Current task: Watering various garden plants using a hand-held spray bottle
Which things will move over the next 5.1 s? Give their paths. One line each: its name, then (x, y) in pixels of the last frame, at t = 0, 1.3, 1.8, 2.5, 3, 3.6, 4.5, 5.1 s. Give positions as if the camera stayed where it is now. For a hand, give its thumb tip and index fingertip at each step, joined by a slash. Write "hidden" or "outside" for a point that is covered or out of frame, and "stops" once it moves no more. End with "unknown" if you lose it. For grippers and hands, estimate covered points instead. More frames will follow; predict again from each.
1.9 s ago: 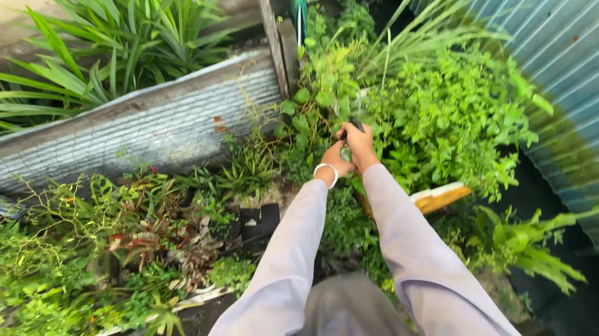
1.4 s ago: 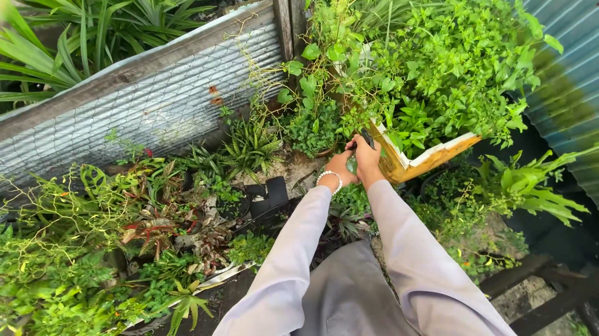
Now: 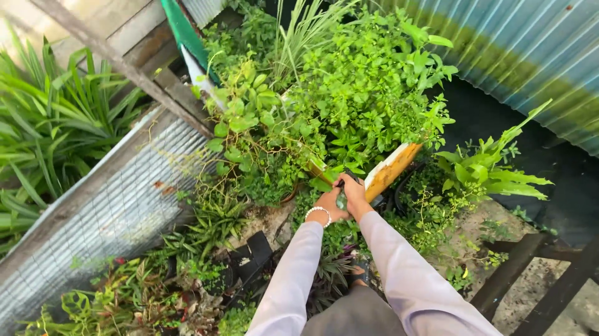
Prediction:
green spray bottle with black trigger: (343, 196) (385, 187) (405, 181) (410, 166) (379, 154) (361, 144) (348, 199) (348, 259)
left hand: (349, 219)/(340, 194) (388, 210)/(386, 185) (406, 201)/(409, 176) (414, 187)/(412, 164) (388, 173)/(381, 149) (373, 164)/(362, 135) (367, 213)/(351, 193) (367, 275)/(353, 253)
right hand: (339, 176)/(337, 180) (388, 168)/(384, 171) (417, 161)/(411, 164) (418, 143)/(413, 147) (380, 129)/(375, 134) (355, 119)/(353, 124) (336, 180)/(333, 190) (340, 234)/(339, 243)

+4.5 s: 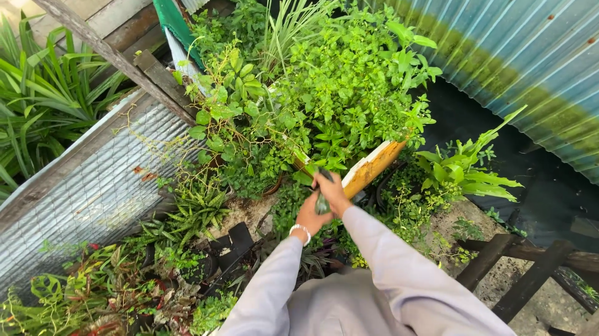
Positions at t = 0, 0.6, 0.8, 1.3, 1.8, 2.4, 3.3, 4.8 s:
green spray bottle with black trigger: (322, 199) (320, 257) (326, 264) (310, 295) outside outside outside outside
left hand: (340, 215)/(326, 192) (338, 275)/(326, 252) (342, 281)/(329, 255) (323, 316)/(313, 294) outside outside outside outside
right hand: (311, 179)/(308, 189) (314, 232)/(312, 241) (321, 237)/(320, 245) (304, 266)/(303, 275) (253, 330)/outside outside outside outside

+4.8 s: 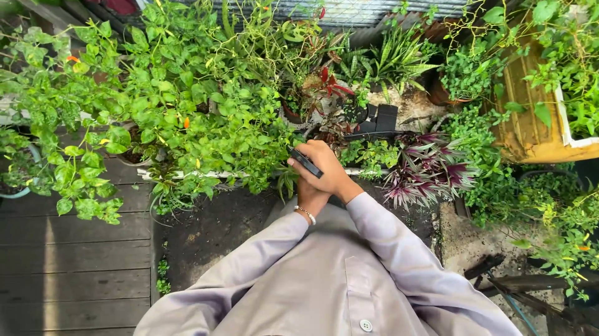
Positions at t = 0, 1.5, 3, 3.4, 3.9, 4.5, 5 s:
green spray bottle with black trigger: (309, 171) (443, 200) outside outside outside outside outside
left hand: (349, 194)/(336, 169) (458, 228)/(455, 193) outside outside outside outside outside/(586, 219)
right hand: (289, 162)/(297, 160) (480, 191)/(484, 186) outside outside outside outside outside

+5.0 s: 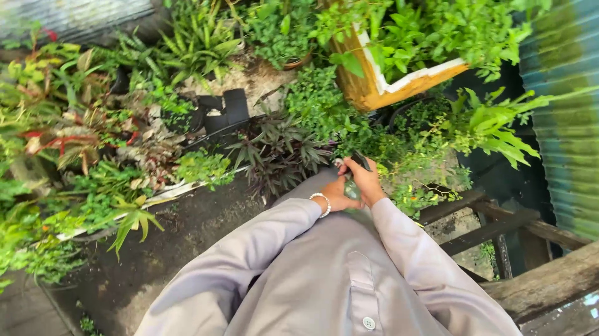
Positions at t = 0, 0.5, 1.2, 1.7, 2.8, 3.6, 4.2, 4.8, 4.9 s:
green spray bottle with black trigger: (353, 185) (303, 188) (284, 196) (282, 200) (308, 196) (427, 141) (441, 130) (441, 134) (445, 133)
left hand: (363, 208)/(350, 185) (316, 212)/(306, 190) (298, 216)/(290, 190) (295, 222)/(284, 192) (317, 221)/(309, 193) (422, 163)/(423, 118) (443, 159)/(435, 118) (443, 164)/(438, 124) (444, 163)/(442, 123)
right hand: (343, 160)/(339, 169) (293, 163)/(292, 171) (260, 173)/(262, 180) (256, 183)/(257, 187) (305, 168)/(301, 173) (452, 124)/(437, 112) (452, 92)/(445, 91) (456, 97)/(449, 94) (461, 96)/(456, 92)

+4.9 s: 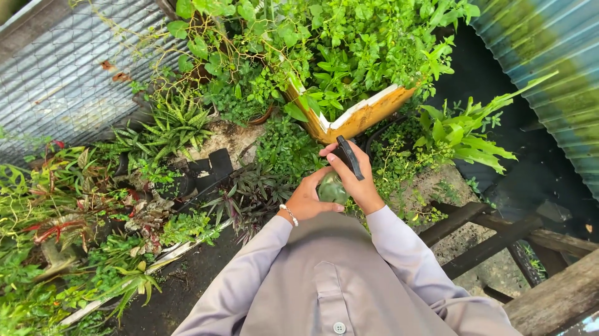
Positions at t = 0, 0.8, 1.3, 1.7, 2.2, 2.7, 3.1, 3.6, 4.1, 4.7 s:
green spray bottle with black trigger: (333, 185) (334, 177) (336, 198) (338, 218) (323, 231) (312, 239) (281, 244) (186, 279) (136, 305) (143, 308)
left hand: (346, 211)/(341, 171) (346, 196)/(331, 166) (351, 217)/(335, 184) (350, 236)/(336, 204) (340, 249)/(323, 215) (330, 255)/(311, 220) (297, 263)/(289, 229) (205, 297)/(206, 266) (164, 320)/(167, 285) (171, 320)/(171, 289)
right hand: (327, 153)/(326, 149) (333, 140)/(330, 150) (320, 168)/(318, 173) (318, 188)/(316, 198) (300, 205)/(299, 214) (287, 217)/(288, 225) (254, 221)/(254, 229) (154, 273)/(155, 273) (102, 314)/(106, 306) (100, 314)/(99, 310)

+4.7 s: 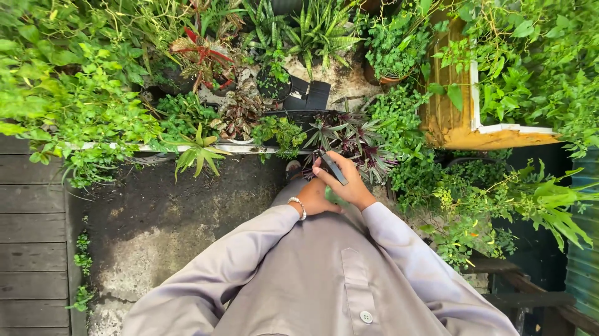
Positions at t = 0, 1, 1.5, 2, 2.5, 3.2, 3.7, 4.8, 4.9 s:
green spray bottle with black trigger: (334, 187) (305, 267) (224, 242) (181, 242) (173, 233) (189, 227) (190, 221) (281, 225) (285, 227)
left hand: (346, 211)/(339, 186) (317, 294)/(313, 264) (242, 272)/(246, 236) (188, 270)/(200, 239) (187, 259)/(193, 224) (190, 254)/(198, 226) (193, 250)/(198, 220) (286, 252)/(287, 222) (291, 255)/(291, 225)
right hand: (315, 169)/(315, 165) (295, 252)/(295, 247) (201, 227)/(208, 227) (165, 219)/(171, 226) (156, 211)/(160, 220) (179, 198)/(180, 208) (180, 196)/(181, 205) (274, 196)/(271, 206) (281, 198)/(277, 209)

